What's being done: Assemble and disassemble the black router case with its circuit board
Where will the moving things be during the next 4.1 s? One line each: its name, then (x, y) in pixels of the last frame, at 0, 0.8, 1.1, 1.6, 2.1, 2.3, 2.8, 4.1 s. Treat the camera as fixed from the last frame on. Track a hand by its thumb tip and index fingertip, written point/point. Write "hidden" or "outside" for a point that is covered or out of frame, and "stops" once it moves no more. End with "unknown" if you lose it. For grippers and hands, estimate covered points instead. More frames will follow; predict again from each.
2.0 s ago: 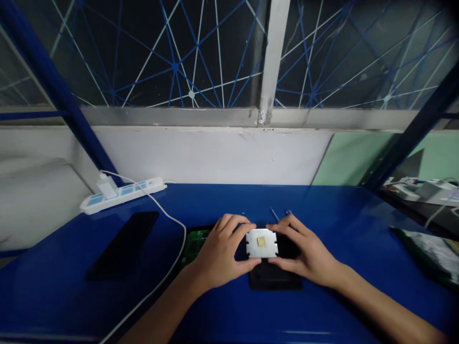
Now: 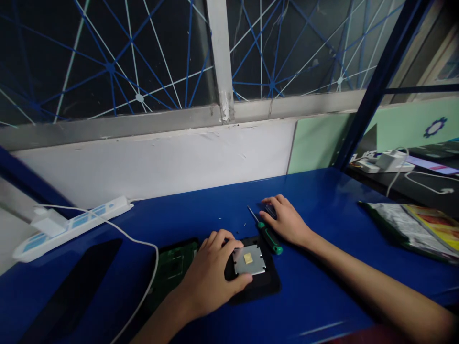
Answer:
screwdriver with clear and red handle: (270, 210) (273, 207) (260, 212) (255, 216) (259, 216) (264, 214) (267, 219) (267, 219)
left hand: (243, 276)/(244, 254) (248, 275)/(247, 254) (248, 275)/(247, 254) (248, 274)/(247, 253) (252, 278)/(248, 253) (252, 282)/(248, 253) (266, 265)/(256, 240) (268, 270)/(259, 254)
right hand: (262, 212)/(262, 204) (277, 188)/(277, 187) (270, 199)/(272, 197) (264, 203)/(268, 202) (268, 198)/(270, 199) stops

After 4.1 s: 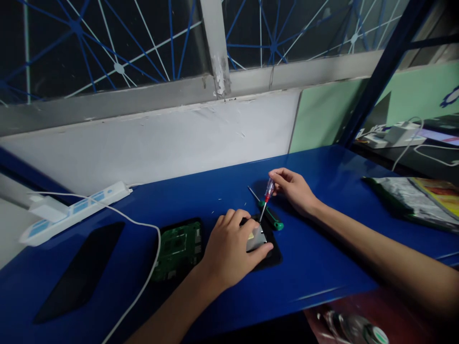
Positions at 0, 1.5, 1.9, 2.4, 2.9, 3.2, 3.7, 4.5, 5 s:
screwdriver with clear and red handle: (268, 197) (269, 200) (269, 200) (267, 201) (262, 202) (256, 202) (259, 205) stops
left hand: (268, 244)/(259, 230) (270, 246)/(259, 231) (270, 245)/(258, 235) (270, 245)/(259, 233) (269, 245)/(256, 232) (268, 244)/(256, 231) (270, 245)/(257, 232) (278, 262)/(258, 230) (281, 272)/(259, 228)
right hand: (270, 172)/(272, 177) (272, 177)/(275, 175) (272, 177)/(274, 174) (273, 178)/(273, 174) (270, 186)/(264, 174) (264, 193)/(252, 182) (268, 197)/(260, 181) (264, 202)/(259, 185) (261, 205)/(255, 184)

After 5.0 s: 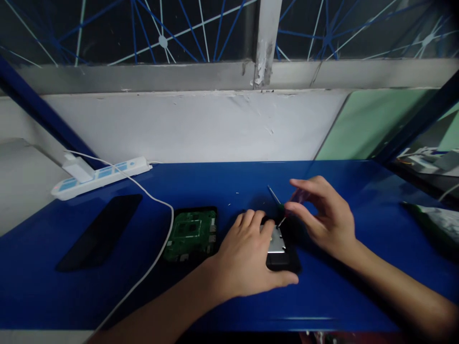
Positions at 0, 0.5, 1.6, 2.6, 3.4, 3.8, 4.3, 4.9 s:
right hand: (289, 207)/(290, 184) (298, 201)/(298, 170) (311, 199)/(307, 167) (291, 206)/(296, 186) (304, 198)/(296, 176) (290, 206)/(294, 185) (292, 202)/(294, 179) (293, 200)/(290, 180)

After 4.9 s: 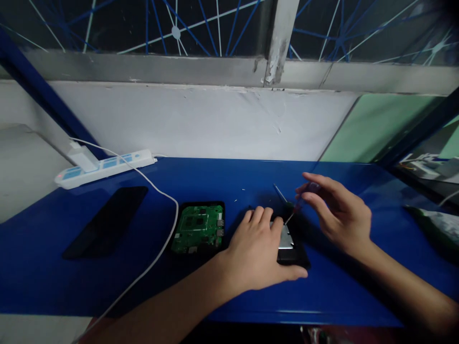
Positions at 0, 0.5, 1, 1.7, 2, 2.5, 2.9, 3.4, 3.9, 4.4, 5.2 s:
silver metal plate with yellow pad: (285, 238) (284, 239) (277, 241) (275, 250) (275, 250) (274, 250) (268, 239) stops
screwdriver with clear and red handle: (298, 206) (299, 209) (308, 190) (289, 199) (288, 199) (292, 197) (300, 201) (292, 210) (291, 212) stops
left hand: (309, 277)/(281, 229) (308, 277)/(281, 230) (301, 282)/(278, 225) (297, 295)/(273, 233) (297, 295)/(273, 234) (298, 295)/(273, 234) (284, 276)/(269, 226) (280, 278)/(272, 237) (278, 273)/(272, 240) unknown
right hand: (304, 197)/(302, 176) (301, 200)/(301, 184) (306, 199)/(316, 175) (291, 205)/(293, 192) (289, 204)/(292, 192) (296, 199)/(301, 184) (310, 182)/(306, 170) (295, 192)/(290, 182) stops

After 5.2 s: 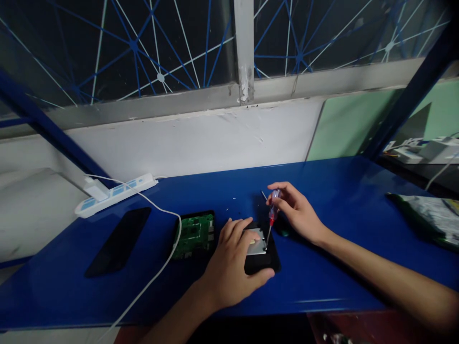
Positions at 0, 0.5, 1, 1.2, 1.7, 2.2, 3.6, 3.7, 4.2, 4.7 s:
left hand: (266, 271)/(260, 243) (266, 270)/(262, 252) (269, 273)/(264, 253) (269, 274)/(264, 254) (270, 274)/(266, 254) (271, 276)/(266, 256) (273, 274)/(267, 253) (272, 273)/(266, 254) (272, 274)/(265, 250) (273, 275)/(265, 243)
right hand: (272, 196)/(269, 189) (272, 197)/(268, 189) (271, 197)/(268, 189) (273, 197)/(270, 189) (275, 202)/(272, 192) (274, 204)/(272, 192) (274, 203)/(271, 190) (274, 204)/(271, 191) (276, 215)/(268, 195) (276, 223)/(267, 196)

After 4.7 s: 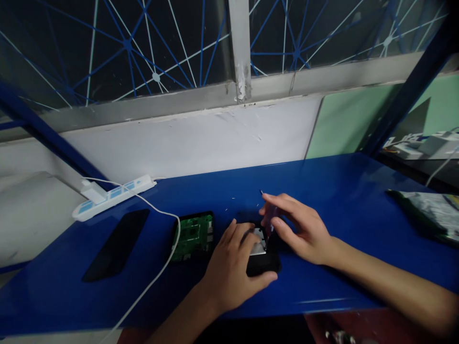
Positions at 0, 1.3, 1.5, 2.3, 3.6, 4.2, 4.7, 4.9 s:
screwdriver with clear and red handle: (270, 224) (267, 235) (269, 228) stops
left hand: (273, 276)/(265, 244) (270, 280)/(261, 230) stops
right hand: (275, 223)/(266, 196) (271, 228)/(267, 218) (278, 215)/(267, 205) (287, 213)/(269, 196) (284, 216)/(267, 200) (284, 219)/(265, 202) (272, 224)/(267, 207) (284, 217)/(269, 193)

